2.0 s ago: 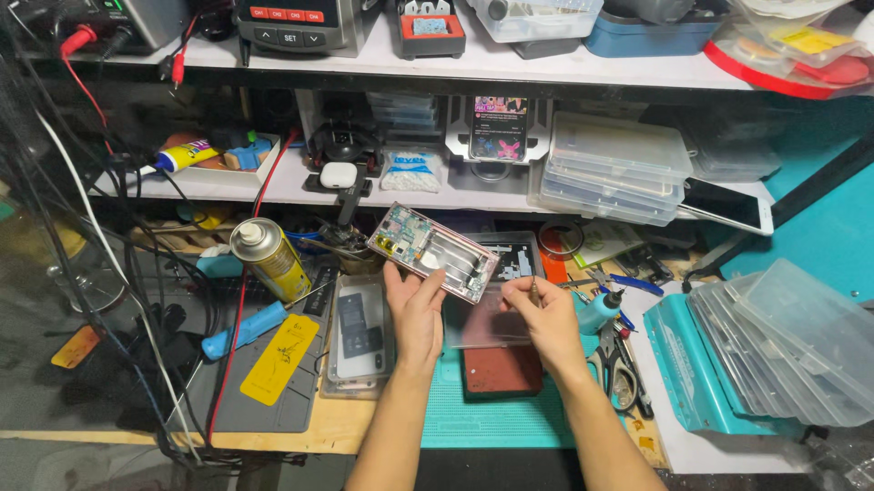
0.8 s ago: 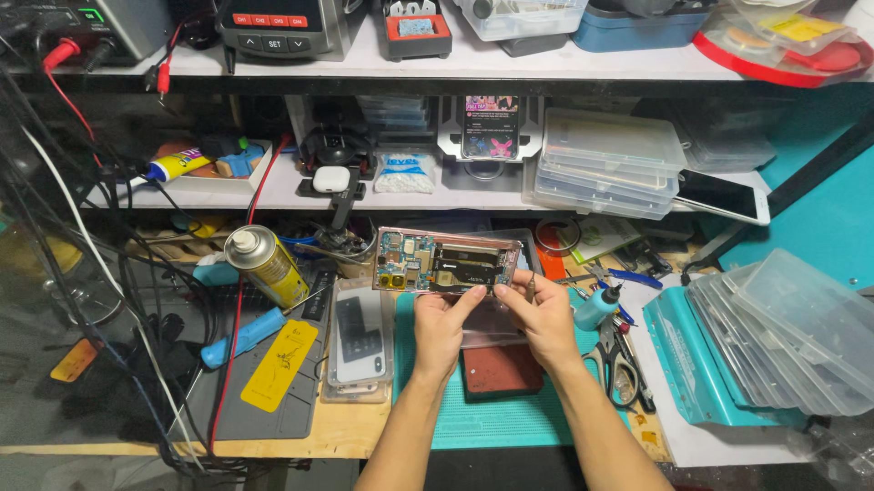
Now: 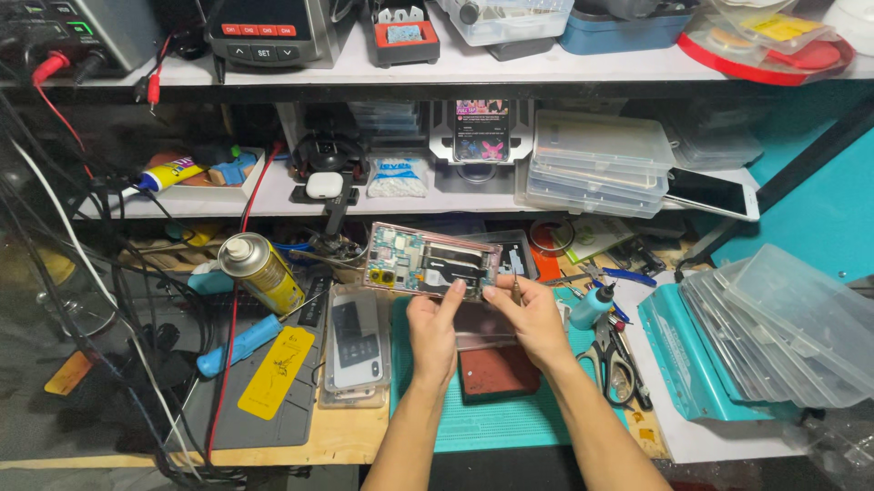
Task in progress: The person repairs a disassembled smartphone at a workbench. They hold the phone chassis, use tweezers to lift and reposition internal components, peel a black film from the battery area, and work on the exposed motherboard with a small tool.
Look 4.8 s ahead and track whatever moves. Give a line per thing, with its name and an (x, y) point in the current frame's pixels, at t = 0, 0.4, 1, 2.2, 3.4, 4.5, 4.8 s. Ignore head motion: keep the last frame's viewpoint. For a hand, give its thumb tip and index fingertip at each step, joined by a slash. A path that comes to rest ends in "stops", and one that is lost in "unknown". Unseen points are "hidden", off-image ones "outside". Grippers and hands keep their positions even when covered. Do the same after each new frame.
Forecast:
opened smartphone chassis: (432, 265) (346, 283) (367, 292) (370, 234) (432, 230) (450, 232) (451, 237)
thin metal tweezers: (518, 292) (560, 265) (510, 261) (459, 220) (541, 212) (535, 231) (528, 232)
small phone circuit board: hidden hidden hidden hidden (524, 219) (501, 226) (500, 229)
left hand: (459, 285)/(458, 273) (377, 293)/(364, 273) (396, 306)/(389, 290) (396, 242)/(396, 233) (459, 238)/(458, 228) (480, 242)/(487, 238) (480, 247)/(486, 242)
right hand: (490, 291)/(485, 282) (543, 257)/(531, 257) (499, 271)/(506, 261) (450, 230)/(460, 220) (543, 226)/(534, 216) (508, 233)/(509, 225) (505, 231)/(509, 226)

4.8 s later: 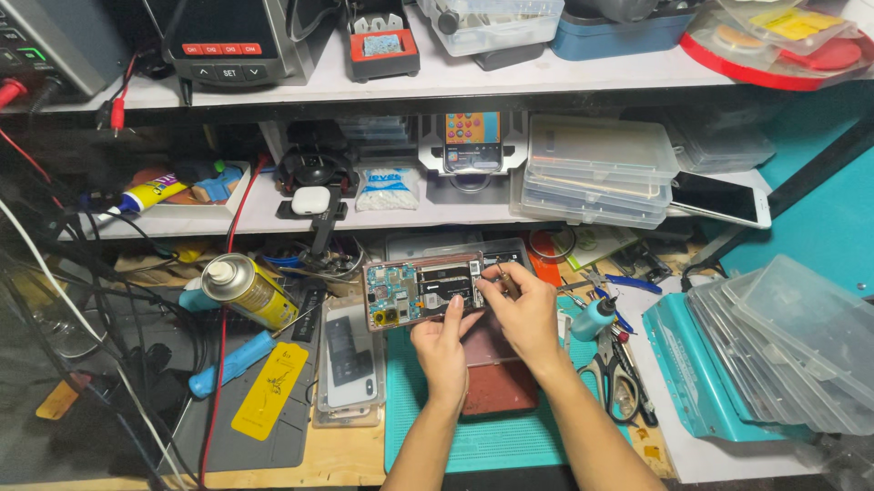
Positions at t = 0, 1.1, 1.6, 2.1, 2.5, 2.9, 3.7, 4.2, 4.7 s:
opened smartphone chassis: (423, 289) (413, 289) (410, 289) (408, 293) (399, 294) (401, 295) (389, 304) (396, 309) (375, 297)
thin metal tweezers: (507, 284) (496, 278) (501, 280) (499, 280) (489, 289) (494, 287) (463, 303) (447, 307) (449, 302)
small phone circuit board: (477, 281) (468, 284) (467, 291) (469, 301) (458, 305) (461, 308) (436, 281) (432, 285) (423, 278)
left hand: (455, 301)/(462, 293) (441, 300)/(449, 293) (464, 310)/(450, 287) (462, 322)/(448, 298) (448, 315)/(431, 291) (447, 317)/(436, 295) (426, 314)/(428, 303) (426, 319)/(430, 310) (410, 305)/(412, 292)
right hand: (481, 284)/(486, 277) (465, 288)/(482, 285) (473, 285)/(473, 281) (477, 284)/(479, 295) (468, 291)/(473, 301) (468, 290)/(469, 300) (442, 305)/(449, 284) (434, 311)/(439, 288) (432, 311)/(433, 280)

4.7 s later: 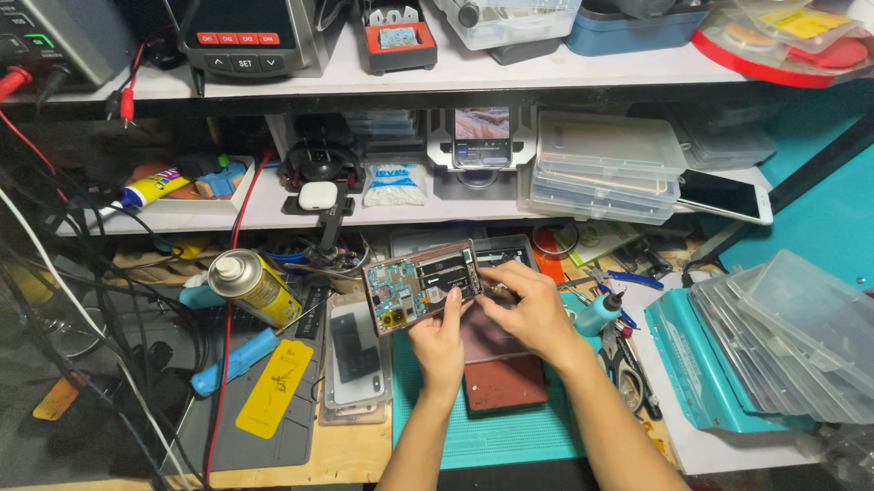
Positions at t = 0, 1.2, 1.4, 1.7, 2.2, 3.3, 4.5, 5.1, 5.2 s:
opened smartphone chassis: (421, 286) (439, 294) (436, 295) (428, 301) (403, 300) (443, 300) (482, 309) (485, 322) (483, 324)
thin metal tweezers: (497, 291) (486, 296) (475, 305) (469, 312) (484, 297) (547, 275) (585, 259) (550, 275) (548, 276)
small phone circuit board: (471, 267) (474, 272) (470, 272) (465, 278) (460, 279) (512, 272) (527, 271) (483, 276) (481, 277)
left hand: (455, 295)/(455, 283) (467, 304)/(473, 300) (463, 305)/(470, 300) (459, 311)/(464, 304) (436, 308)/(439, 299) (367, 362)/(432, 299) (474, 281)/(477, 272) (473, 291)/(473, 268) (471, 295)/(471, 269)
right hand: (480, 300)/(480, 269) (470, 297)/(479, 272) (466, 302)/(475, 275) (464, 312)/(471, 281) (473, 300)/(475, 280) (516, 282)/(515, 280) (544, 262)/(543, 246) (506, 272)/(512, 268) (506, 274)/(510, 270)

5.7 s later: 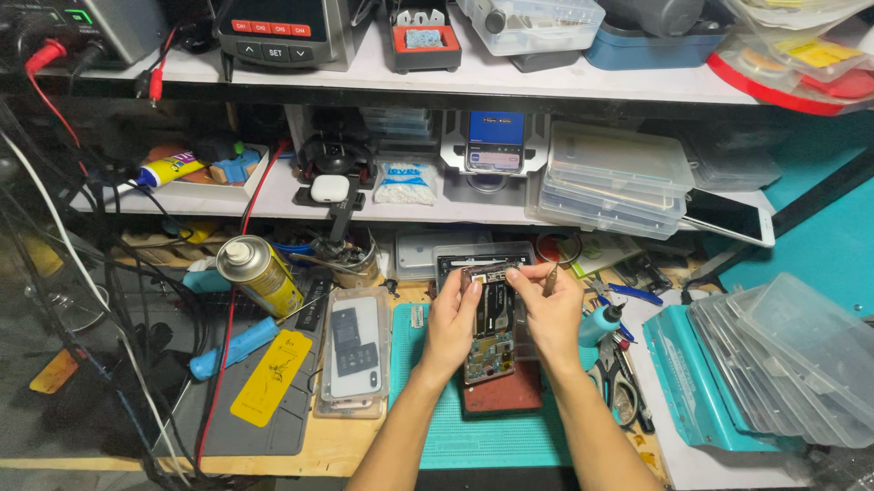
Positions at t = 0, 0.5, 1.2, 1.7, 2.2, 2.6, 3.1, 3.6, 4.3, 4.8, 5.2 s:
opened smartphone chassis: (490, 323) (487, 326) (492, 325) (499, 330) (501, 335) (523, 339) (538, 341) (558, 334) (545, 330) (543, 340) (541, 344)
thin metal tweezers: (550, 281) (539, 284) (543, 275) (551, 279) (554, 282) (575, 284) (588, 289) (612, 292) (589, 296) (588, 303) (591, 304)
small phone circuit board: (490, 276) (484, 279) (489, 279) (502, 283) (503, 285) (528, 286) (539, 288) (559, 290) (543, 293) stops
left hand: (477, 285)/(483, 276) (472, 285)/(482, 280) (473, 281)/(486, 278) (480, 280)/(492, 284) (483, 280)/(494, 290) (515, 286)/(524, 285) (529, 287)/(533, 283) (556, 292)/(560, 287) (533, 291)/(533, 283) (529, 295)/(530, 288) (519, 290)/(525, 290)
right hand: (511, 272)/(519, 274) (505, 278)/(519, 279) (507, 280)/(522, 273) (525, 286)/(525, 277) (528, 289)/(528, 284) (545, 288)/(545, 285) (560, 293)/(557, 290) (581, 293)/(581, 291) (557, 298)/(560, 288) (555, 302)/(558, 298) (561, 303)/(560, 301)

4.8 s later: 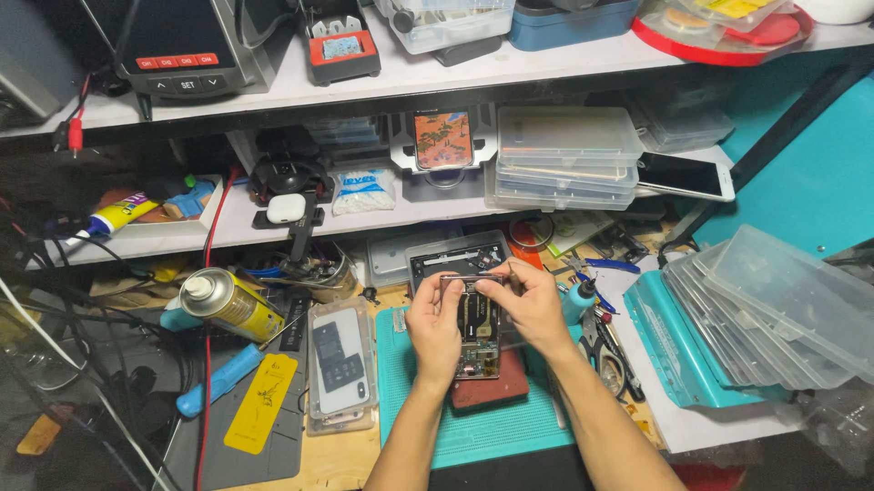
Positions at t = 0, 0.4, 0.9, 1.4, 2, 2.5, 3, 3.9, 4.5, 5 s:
opened smartphone chassis: (475, 326) (475, 329) (469, 337) (464, 344) (377, 340) (423, 338) (423, 346) (428, 355) (425, 362) (421, 360)
thin metal tweezers: (515, 282) (520, 284) (521, 281) (512, 280) (482, 301) (495, 307) (464, 303) (464, 316) stops
small phone circuit board: (470, 286) (469, 285) (465, 284) (453, 289) (351, 292) (411, 287) (419, 293) (419, 299) stops
left hand: (456, 284)/(457, 276) (445, 281)/(453, 279) (439, 280)/(448, 278) (440, 293)/(447, 280) (335, 304)/(342, 293) (397, 292)/(396, 275) (425, 309)/(421, 294) (426, 314)/(425, 308) (422, 320)/(421, 314) (420, 321)/(386, 278)
right hand: (483, 286)/(487, 282) (491, 286)/(492, 284) (495, 287)/(489, 283) (485, 285)/(481, 282) (482, 304)/(482, 295) (490, 313)/(496, 308) (467, 313)/(466, 298) (461, 323)/(460, 311) (460, 326)/(459, 316) (463, 318)/(459, 304)

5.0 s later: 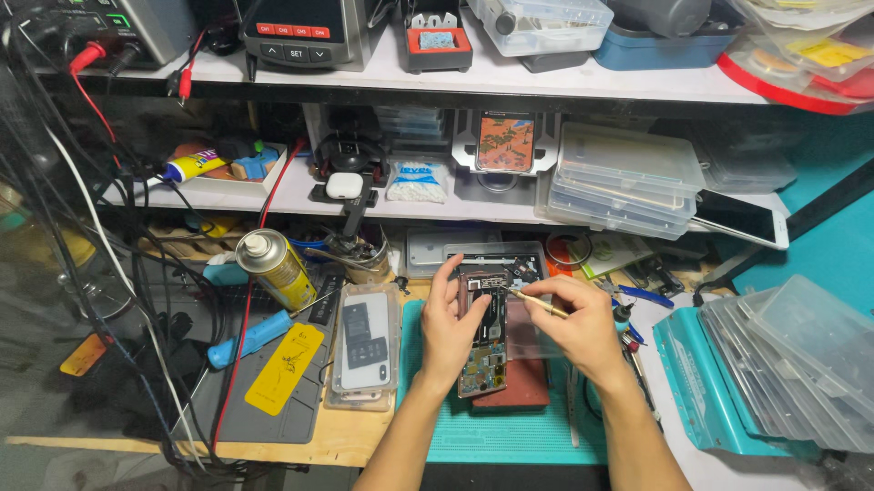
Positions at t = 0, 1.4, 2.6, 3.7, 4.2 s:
opened smartphone chassis: (483, 334) (482, 340) (508, 340) (512, 342) (517, 344)
thin metal tweezers: (535, 301) (538, 312) (556, 302) (552, 310) (560, 301)
small phone circuit board: (486, 284) (479, 292) (505, 292) (511, 291) (516, 293)
left hand: (487, 299)/(462, 256) (493, 289)/(471, 277) (518, 291)/(500, 275) (523, 292)/(506, 277) (529, 293)/(513, 277)
right hand: (529, 303)/(528, 290) (534, 312)/(531, 303) (543, 312)/(552, 299) (548, 313)/(555, 305) (550, 316)/(562, 298)

